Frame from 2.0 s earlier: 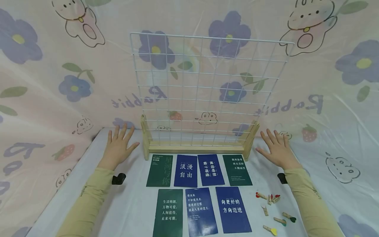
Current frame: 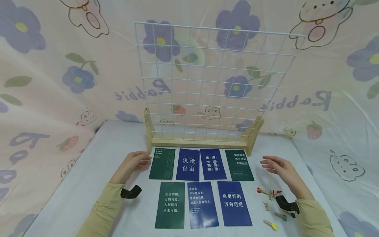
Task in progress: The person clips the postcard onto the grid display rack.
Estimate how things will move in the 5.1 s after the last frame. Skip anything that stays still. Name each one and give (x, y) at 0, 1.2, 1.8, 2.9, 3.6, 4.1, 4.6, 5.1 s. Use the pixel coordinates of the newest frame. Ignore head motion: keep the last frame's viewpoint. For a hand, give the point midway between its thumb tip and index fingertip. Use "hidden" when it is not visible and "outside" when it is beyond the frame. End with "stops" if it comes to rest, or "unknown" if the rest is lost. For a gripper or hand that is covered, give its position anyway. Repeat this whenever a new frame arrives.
left hand: (150, 155) (155, 159) (157, 159) (155, 160) (155, 159) (155, 157) stops
right hand: (267, 159) (273, 164) (276, 168) (272, 173) (267, 172) (263, 176) (260, 185) (261, 188)

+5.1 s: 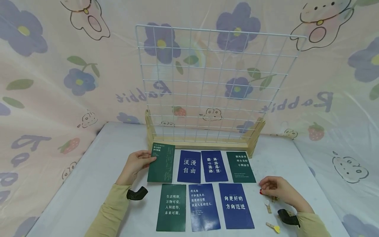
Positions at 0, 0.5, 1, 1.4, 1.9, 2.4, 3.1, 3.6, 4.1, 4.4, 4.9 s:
dark green postcard with faint large characters: (161, 163) (162, 162) (161, 163) (161, 163) (163, 161) (164, 159) (165, 153) (165, 149) (167, 139) (170, 132) (172, 121)
wooden clothespin with red heart: (264, 193) (264, 188) (263, 188) (260, 181) (257, 177) (244, 166) (236, 153) (230, 148) (217, 140) (212, 134) (209, 118)
left hand: (154, 156) (155, 156) (155, 156) (154, 156) (155, 155) (156, 153) (157, 147) (158, 143) (157, 131) (159, 125) (160, 114)
right hand: (262, 190) (265, 186) (262, 185) (261, 182) (258, 176) (248, 164) (240, 151) (233, 147) (220, 139) (216, 133) (212, 116)

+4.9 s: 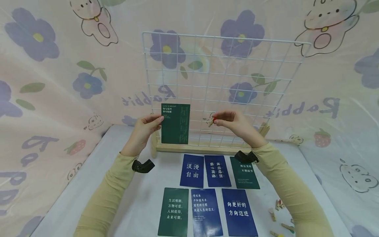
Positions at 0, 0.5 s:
dark green postcard with faint large characters: (175, 124) (171, 108)
wooden clothespin with red heart: (213, 122) (207, 103)
left hand: (164, 117) (158, 102)
right hand: (215, 120) (211, 100)

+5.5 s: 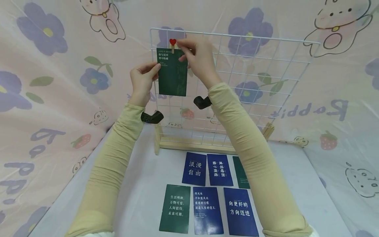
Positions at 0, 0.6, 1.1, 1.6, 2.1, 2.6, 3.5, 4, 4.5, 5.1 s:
left hand: (160, 62) (156, 64) (158, 69) (168, 77) (172, 85) (174, 96) (183, 118) (185, 130) (183, 140) (186, 153)
right hand: (179, 42) (188, 47) (199, 54) (209, 63) (217, 78) (225, 93) (241, 123) (253, 138) (264, 150) (271, 166)

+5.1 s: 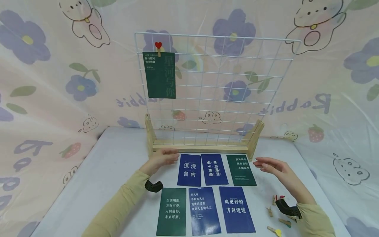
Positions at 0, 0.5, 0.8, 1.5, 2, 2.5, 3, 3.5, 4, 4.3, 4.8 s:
blue postcard reading 浪漫自由: (189, 170) (189, 170) (189, 170) (189, 170) (189, 169) (189, 170) (189, 170) (188, 170) (185, 165) stops
left hand: (179, 155) (180, 156) (181, 156) (182, 156) (183, 156) (183, 157) (181, 157) (180, 155) (177, 149) (175, 148) (175, 147)
right hand: (262, 162) (272, 171) (279, 175) (287, 182) (287, 183) (288, 183) (297, 186) (295, 189) (289, 192) (287, 193) (284, 194)

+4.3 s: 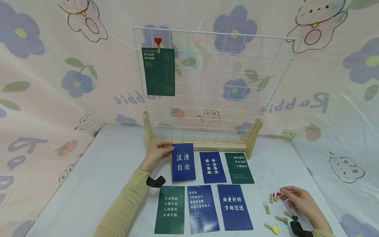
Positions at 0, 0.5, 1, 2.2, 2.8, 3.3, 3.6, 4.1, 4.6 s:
blue postcard reading 浪漫自由: (183, 163) (183, 162) (182, 161) (181, 159) (185, 157) (189, 155) (189, 153) (192, 145) (194, 134)
wooden clothespin with red heart: (277, 196) (277, 196) (277, 197) (265, 171) (250, 152) (238, 150) (235, 145) (230, 131) (228, 118)
left hand: (174, 146) (173, 146) (172, 145) (170, 144) (175, 141) (179, 138) (179, 136) (182, 128) (186, 116)
right hand: (284, 191) (281, 192) (281, 195) (270, 171) (252, 149) (240, 148) (238, 144) (233, 129) (230, 117)

